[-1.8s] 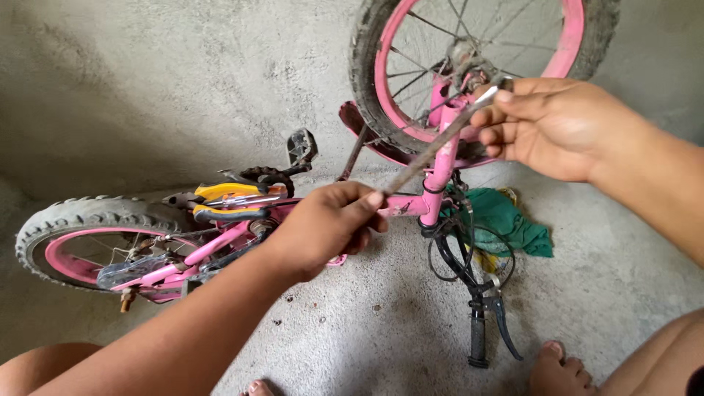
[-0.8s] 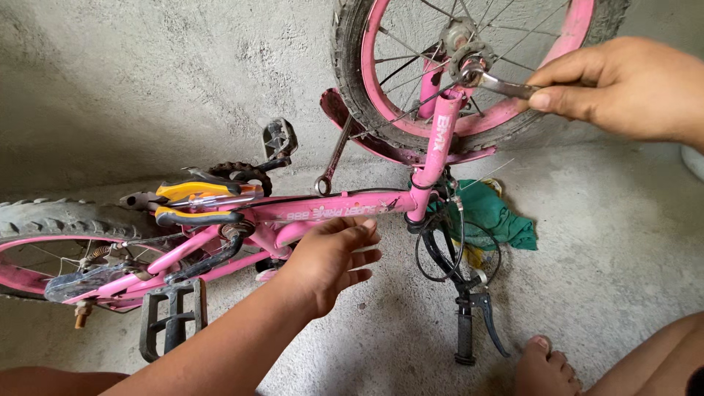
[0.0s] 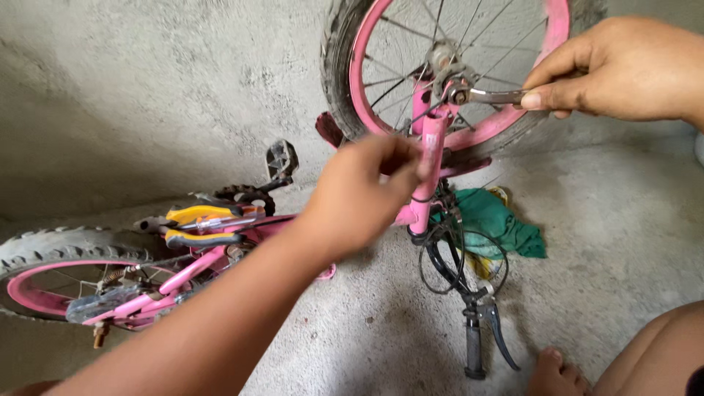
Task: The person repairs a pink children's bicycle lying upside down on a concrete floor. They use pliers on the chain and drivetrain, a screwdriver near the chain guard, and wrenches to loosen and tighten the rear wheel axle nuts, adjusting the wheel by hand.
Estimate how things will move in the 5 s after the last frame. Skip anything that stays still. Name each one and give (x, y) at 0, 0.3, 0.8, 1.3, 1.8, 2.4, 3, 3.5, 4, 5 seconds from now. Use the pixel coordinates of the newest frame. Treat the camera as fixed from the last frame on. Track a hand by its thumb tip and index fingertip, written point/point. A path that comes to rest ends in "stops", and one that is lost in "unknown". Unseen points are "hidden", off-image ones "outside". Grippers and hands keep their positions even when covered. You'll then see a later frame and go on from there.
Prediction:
long offset ring wrench: (528, 98) (510, 94) (521, 91) (563, 129) (560, 57) (581, 77) (576, 86) (537, 131) (439, 171) (541, 125)
left hand: (422, 171)/(418, 159) (443, 107)/(421, 94) (448, 102)/(425, 122) (438, 94)/(417, 105) (431, 115)/(452, 125) (429, 113)/(426, 102) (439, 97)/(432, 103) (447, 95)/(434, 103) (451, 91)/(426, 116) (440, 97)/(434, 116)
right hand: (523, 105)/(528, 92) (520, 100)/(519, 91) (515, 97)/(514, 85) (530, 94)/(516, 117) outside/(585, 18) (590, 49)/(578, 60) (581, 59)/(563, 72) (527, 116)/(507, 181) (444, 194)/(443, 184) (536, 135)/(527, 117)

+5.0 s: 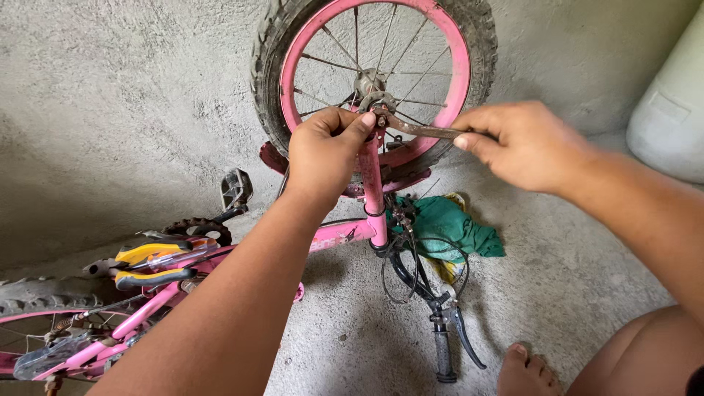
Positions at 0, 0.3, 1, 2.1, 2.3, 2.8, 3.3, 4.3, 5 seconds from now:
long offset ring wrench: (462, 135) (469, 112) (440, 155) (393, 181) (364, 196) (351, 201) (290, 178) (264, 197) (267, 204)
combination wrench: (276, 200) (276, 200) (276, 200) (264, 183) (220, 161) (137, 181) (130, 185) (145, 203) (339, 128)
left hand: (370, 118)/(368, 134) (369, 119)/(367, 131) (372, 119)/(365, 135) (275, 187)/(285, 201) (236, 179)/(247, 188) (156, 179)/(183, 197) (170, 184)/(195, 202) (223, 201)/(243, 220) (273, 249)/(292, 257)
right hand: (458, 144)/(451, 128) (467, 122)/(462, 104) (436, 159)/(428, 154) (384, 187)/(390, 192) (365, 213)/(363, 208) (357, 198)/(353, 201) (295, 187)/(287, 180) (275, 201)/(275, 201) (430, 115)/(424, 108)

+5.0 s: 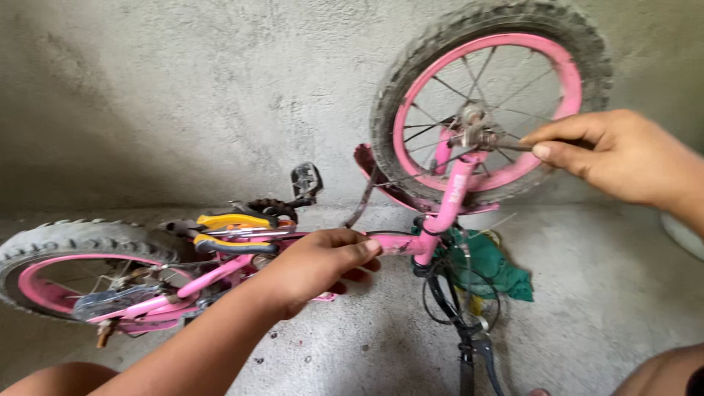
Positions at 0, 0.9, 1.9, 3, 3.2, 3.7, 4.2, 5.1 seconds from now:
combination wrench: (526, 145) (539, 104) (526, 187) (571, 127) (573, 124) (560, 138) (591, 126) (628, 141)
left hand: (375, 245)/(378, 257) (414, 186)/(406, 183) (474, 184)/(460, 147) (470, 157)/(463, 149) (469, 165)/(452, 137) (441, 171)/(438, 154) (401, 110)/(367, 85) (396, 112)/(369, 91)
right hand: (543, 154)/(533, 146) (561, 99)/(543, 88) (526, 199)/(509, 193) (550, 120)/(545, 124) (550, 117)/(543, 122) (549, 124)/(543, 129) (614, 95)/(576, 112) (618, 91)/(613, 113)

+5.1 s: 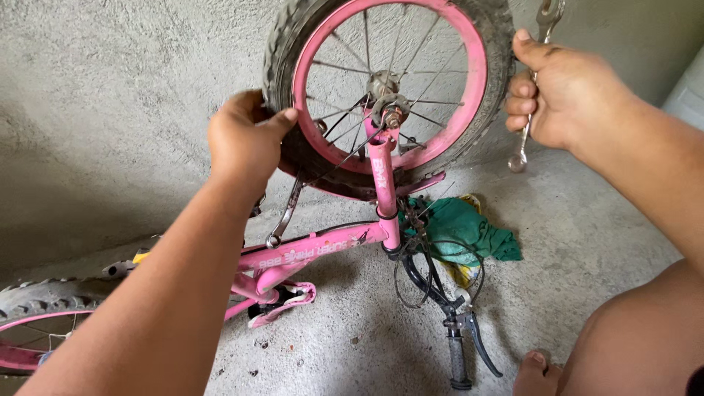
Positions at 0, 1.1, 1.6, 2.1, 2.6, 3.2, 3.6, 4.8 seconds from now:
long offset ring wrench: (292, 204) (292, 204) (288, 198) (257, 176) (213, 229) (218, 215) (216, 225) (95, 287)
combination wrench: (533, 88) (507, 143) (499, 138) (522, 120) (304, 221) (250, 198) (244, 210) hidden
yellow and black pliers: (136, 261) (136, 261) (136, 261) (136, 261) (136, 261) hidden hidden (8, 247)
left hand: (293, 111)/(266, 95) (289, 75)/(267, 49) (299, 206)/(304, 215) (277, 192)/(289, 205) (263, 251)/(276, 262) (207, 284)/(185, 222) (195, 278)/(186, 228) outside
right hand: (520, 32)/(521, 58) (513, 110)/(498, 111) (495, 98)/(488, 109) (522, 73)/(524, 96) (301, 230)/(311, 239) (236, 181)/(239, 194) (232, 213)/(226, 213) (159, 275)/(164, 269)

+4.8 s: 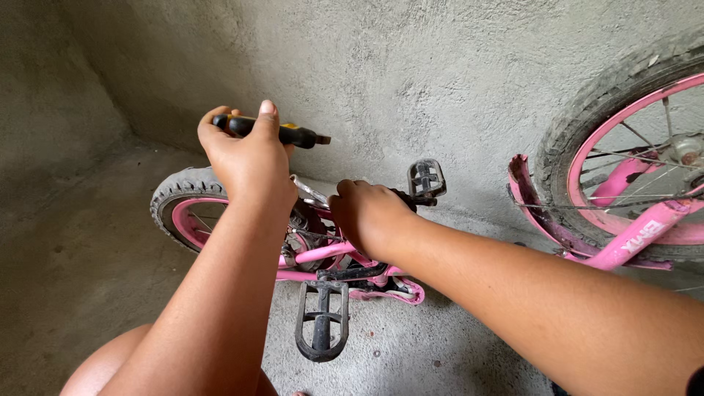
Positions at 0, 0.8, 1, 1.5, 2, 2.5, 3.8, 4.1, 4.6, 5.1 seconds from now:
long offset ring wrench: (324, 206) (403, 245) stops
yellow and black pliers: (269, 132) (279, 132) (284, 128) (437, 168) (607, 253) (635, 258) (689, 289) (698, 292) outside outside
left hand: (270, 106)/(232, 106) (276, 106)/(239, 104) (281, 103)/(243, 102) (366, 143)/(387, 166) (591, 312)/(578, 315) (626, 285)/(616, 286) (693, 305)/(662, 330) outside/(677, 335) outside outside
right hand: (342, 216)/(344, 212) (354, 243)/(338, 208) (388, 224)/(373, 207) (479, 211)/(469, 193) (624, 223)/(597, 244) (627, 279)/(630, 253) outside/(695, 324) outside/(698, 315) outside outside

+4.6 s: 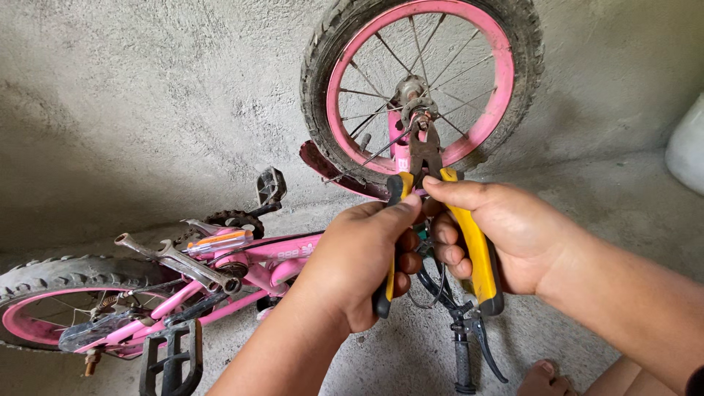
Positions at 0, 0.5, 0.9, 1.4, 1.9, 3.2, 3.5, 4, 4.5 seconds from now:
yellow and black pliers: (427, 189) (429, 177) (431, 179) (431, 172) (433, 170) (444, 179) stops
left hand: (411, 196)/(419, 220) (402, 182)/(414, 209) (423, 170)/(440, 185) (454, 177)/(373, 160) (555, 244)/(378, 178) (398, 187)/(531, 250) (383, 179)/(536, 193) (411, 186)/(517, 190) (408, 179)/(525, 210)
right hand: (431, 184)/(431, 212) (446, 167)/(452, 195) (456, 168)/(434, 185) (439, 165)/(417, 172) (425, 162)/(395, 182) (463, 173)/(419, 183) (455, 171)/(417, 195) (452, 164)/(418, 187) (453, 161)/(419, 191)

